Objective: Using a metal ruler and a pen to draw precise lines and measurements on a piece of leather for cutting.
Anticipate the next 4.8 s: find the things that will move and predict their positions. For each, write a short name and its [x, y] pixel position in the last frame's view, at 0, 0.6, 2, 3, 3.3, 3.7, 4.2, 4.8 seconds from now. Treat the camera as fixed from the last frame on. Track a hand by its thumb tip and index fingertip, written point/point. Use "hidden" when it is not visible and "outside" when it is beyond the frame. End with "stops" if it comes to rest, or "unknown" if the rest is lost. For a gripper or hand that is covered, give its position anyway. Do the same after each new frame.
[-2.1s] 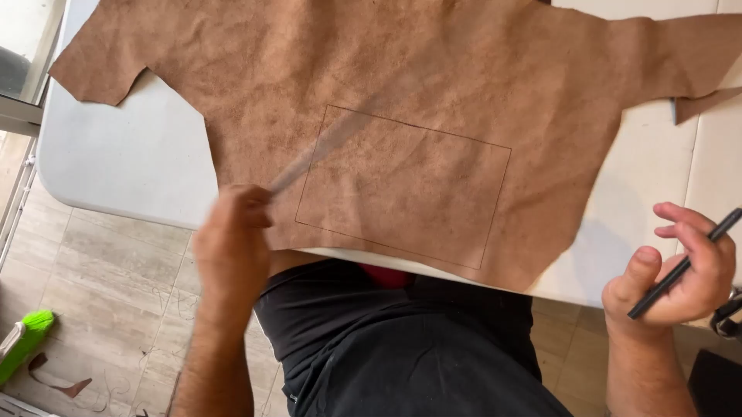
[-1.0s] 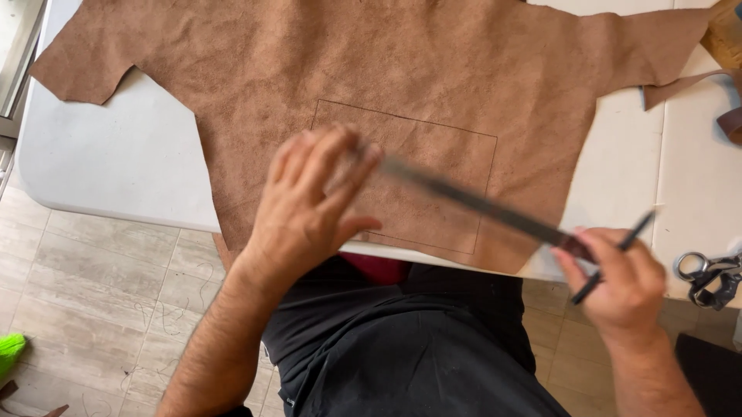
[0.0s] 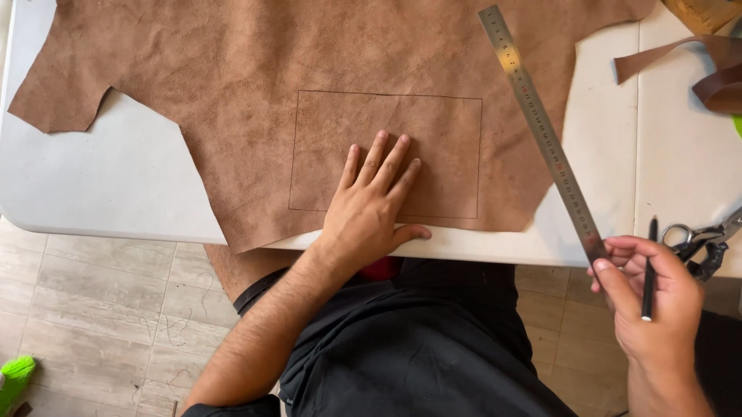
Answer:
brown leather hide: [336, 90] [350, 74] [332, 91] [330, 126] [328, 127] [326, 126] [327, 125] [324, 112]
metal ruler: [545, 137] [526, 172] [568, 150] [525, 193] [525, 195] [527, 195] [528, 197] [531, 159]
black pen: [649, 269] [592, 316] [646, 313] [660, 253] [650, 249] [647, 248] [645, 252] [657, 204]
left hand: [434, 235]/[417, 161] [471, 204]/[449, 132] [424, 219]/[427, 150] [409, 220]/[385, 164] [410, 220]/[388, 163] [409, 217]/[387, 160] [411, 216]/[389, 161] [410, 193]/[386, 144]
right hand: [598, 261]/[612, 243] [545, 317]/[556, 315] [584, 306]/[609, 304] [628, 228]/[634, 246] [636, 231]/[629, 237] [635, 234]/[631, 242] [621, 231]/[631, 247] [634, 187]/[646, 195]

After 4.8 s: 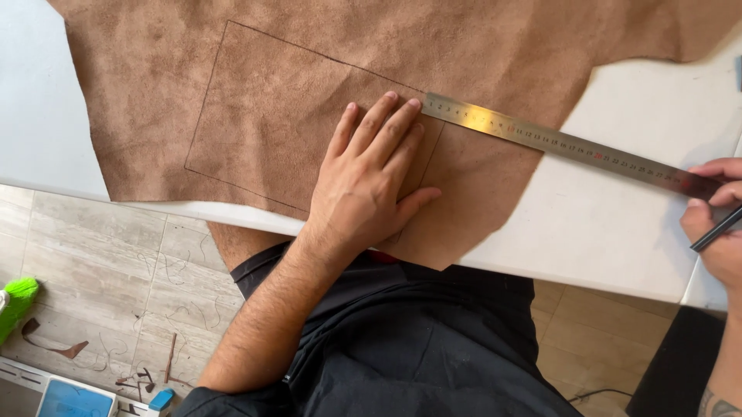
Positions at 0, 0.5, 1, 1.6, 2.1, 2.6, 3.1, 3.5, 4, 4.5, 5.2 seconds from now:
metal ruler: [580, 149] [576, 156] [573, 148] [569, 148] [569, 149] [567, 149] [568, 149] [566, 149] [567, 150] [570, 149] [559, 143]
black pen: [721, 227] [688, 186] [634, 155] [633, 157] [632, 156] [633, 157] [632, 158] [633, 158] [631, 158] [634, 157] [640, 155]
left hand: [440, 189]/[420, 123] [442, 184]/[425, 118] [445, 182]/[426, 114] [442, 176]/[429, 124] [442, 176]/[430, 121] [441, 177]/[429, 121] [442, 176]/[430, 121] [441, 177]/[430, 121] [444, 176]/[431, 121] [473, 195]/[459, 174] [504, 245]/[488, 150]
right hand: [698, 202]/[712, 215] [623, 180]/[647, 196] [578, 150]/[592, 170] [579, 150]/[591, 170] [576, 150]/[593, 171] [576, 150]/[592, 171] [575, 151]/[593, 172] [576, 151]/[594, 172] [575, 153]/[592, 172] [576, 152]/[594, 171] [628, 160]/[591, 138]

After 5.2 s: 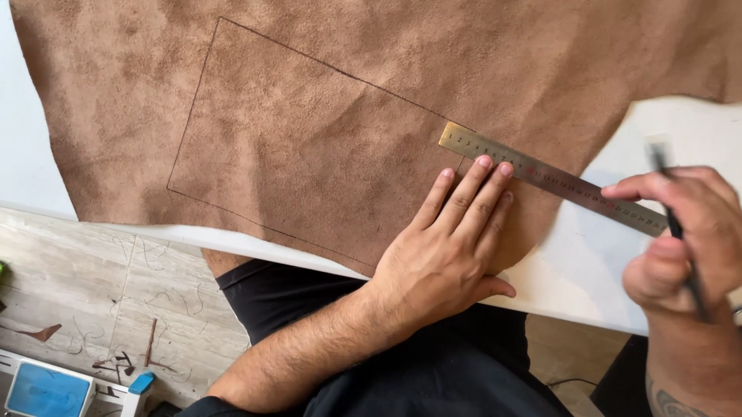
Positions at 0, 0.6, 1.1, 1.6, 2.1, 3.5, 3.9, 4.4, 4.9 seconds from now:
brown leather hide: [357, 81] [357, 81] [357, 81] [357, 81] [357, 81] [357, 81] [360, 93] [294, 132] [274, 140]
metal ruler: [586, 195] [549, 186] [481, 148] [468, 147] [466, 146] [590, 207] [576, 197] [580, 114] [488, 67]
black pen: [679, 229] [519, 52] [520, 61] [511, 82] [509, 83] [644, 187] [661, 236] [700, 151] [546, 33]
left hand: [514, 293]/[507, 193] [509, 291]/[507, 195] [509, 289]/[508, 192] [513, 286]/[508, 193] [512, 285]/[508, 193] [515, 292]/[512, 200] [452, 237]/[385, 142] [346, 273]/[302, 169] [316, 278]/[282, 170]
right hand: [670, 242]/[621, 194] [463, 77]/[467, 96] [461, 88]/[466, 100] [452, 108]/[458, 115] [449, 111]/[459, 116] [632, 154]/[615, 147] [633, 231]/[638, 215] [651, 139]/[660, 106] [515, 39]/[520, 46]

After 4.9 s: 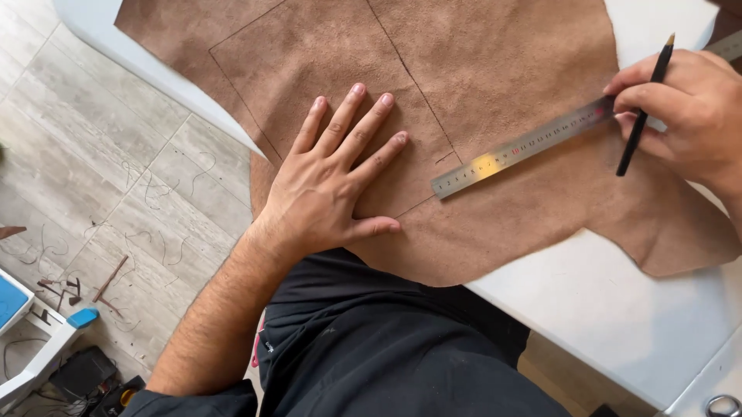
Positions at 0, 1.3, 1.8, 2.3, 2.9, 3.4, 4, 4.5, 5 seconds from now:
metal ruler: [586, 117] [589, 100] [587, 99] [586, 97] [583, 92] stops
left hand: [406, 232]/[408, 132] [435, 178]/[443, 170] [436, 182]/[447, 170] [432, 178]/[445, 169] [439, 166]/[429, 179] [436, 177]/[446, 179] [432, 171]/[445, 174] [433, 166]/[443, 173] [430, 164]/[436, 162]
right hand: [617, 103]/[621, 108] [628, 79]/[623, 93] [636, 78]/[629, 96] [635, 77]/[625, 96] [633, 77]/[627, 92] [627, 75]/[630, 88] [623, 78]/[631, 92] [621, 76]/[630, 92] [705, 87]/[645, 100]

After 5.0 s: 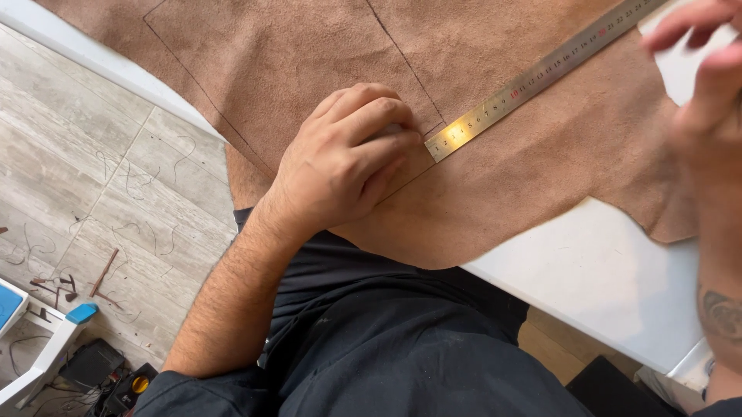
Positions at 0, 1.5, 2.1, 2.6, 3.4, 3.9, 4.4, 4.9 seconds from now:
metal ruler: [586, 44] [573, 52] [573, 49] [573, 48] [583, 52] [583, 38] [569, 48] [568, 47]
black pen: hidden [489, 225] [475, 215] [472, 208] [558, 122] [509, 92] [505, 101] [503, 102]
left hand: [410, 144]/[417, 141] [413, 160]/[431, 78] [419, 163]/[427, 74] [420, 157]/[426, 76] [484, 296]/[467, 214] [514, 285]/[477, 171] [513, 281]/[478, 172] [513, 279]/[478, 172]
right hand: [734, 29]/[657, 50] [449, 183]/[458, 189] [437, 174]/[446, 177] [436, 171]/[442, 171] [485, 129]/[471, 132] [451, 115]/[450, 117] [448, 123]/[452, 125] [448, 123]/[452, 125]

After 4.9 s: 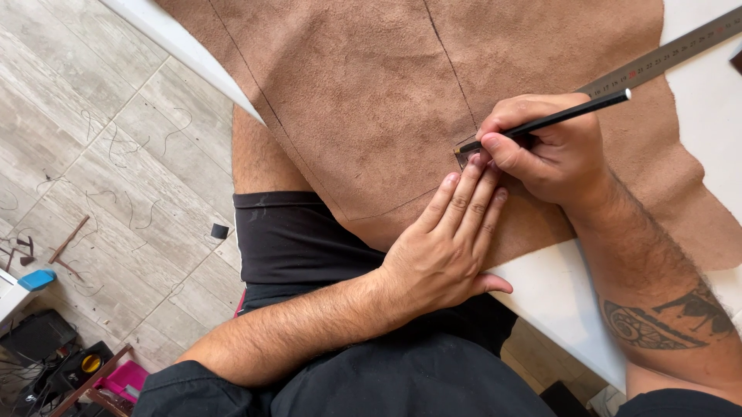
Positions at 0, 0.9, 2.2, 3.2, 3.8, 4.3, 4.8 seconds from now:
metal ruler: [617, 81] [616, 82] [616, 81] [616, 82] [569, 122] [606, 101] [610, 107]
black pen: [543, 123] [544, 124] [550, 118] [548, 123] [699, 94] [641, 96] [641, 86]
left hand: [522, 294]/[502, 187] [521, 292]/[502, 186] [523, 293]/[503, 186] [523, 289]/[504, 186] [520, 317]/[515, 221] [392, 159]/[397, 67] [393, 159]/[395, 67]
right hand: [485, 134]/[487, 138] [485, 130]/[481, 137] [487, 122]/[490, 133] [486, 130]/[485, 138] [652, 66]/[630, 62] [625, 84]/[613, 85] [639, 73]/[622, 83]

